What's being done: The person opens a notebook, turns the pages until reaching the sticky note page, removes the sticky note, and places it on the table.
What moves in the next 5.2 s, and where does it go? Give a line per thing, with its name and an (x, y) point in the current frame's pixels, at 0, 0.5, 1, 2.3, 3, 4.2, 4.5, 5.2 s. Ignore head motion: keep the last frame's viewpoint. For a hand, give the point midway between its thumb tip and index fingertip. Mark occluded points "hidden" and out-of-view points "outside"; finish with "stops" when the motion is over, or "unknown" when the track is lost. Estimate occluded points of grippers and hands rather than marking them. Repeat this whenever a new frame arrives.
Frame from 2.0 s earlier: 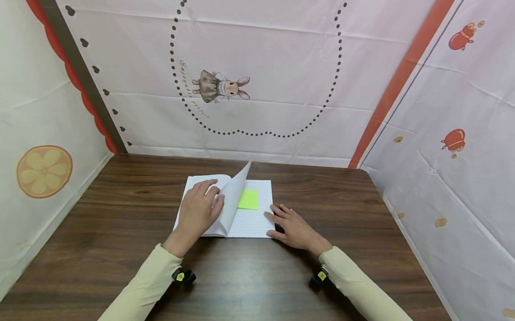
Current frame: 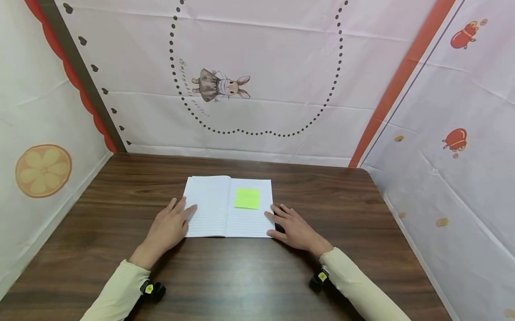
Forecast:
neon green sticky note: (247, 198) (247, 198) (247, 198) (245, 198) (246, 195) (287, 191) (295, 197) (295, 202)

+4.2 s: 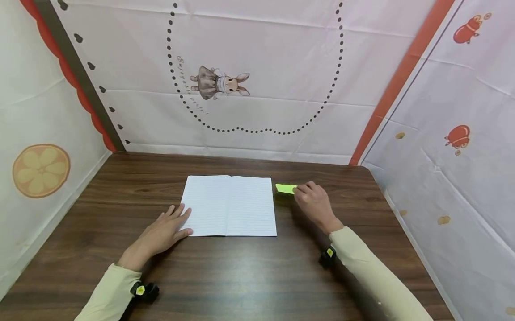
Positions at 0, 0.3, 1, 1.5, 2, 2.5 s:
neon green sticky note: (287, 189) (296, 196) (296, 200) stops
right hand: (291, 191) (299, 198) (294, 206) (287, 201) (287, 201) (268, 215)

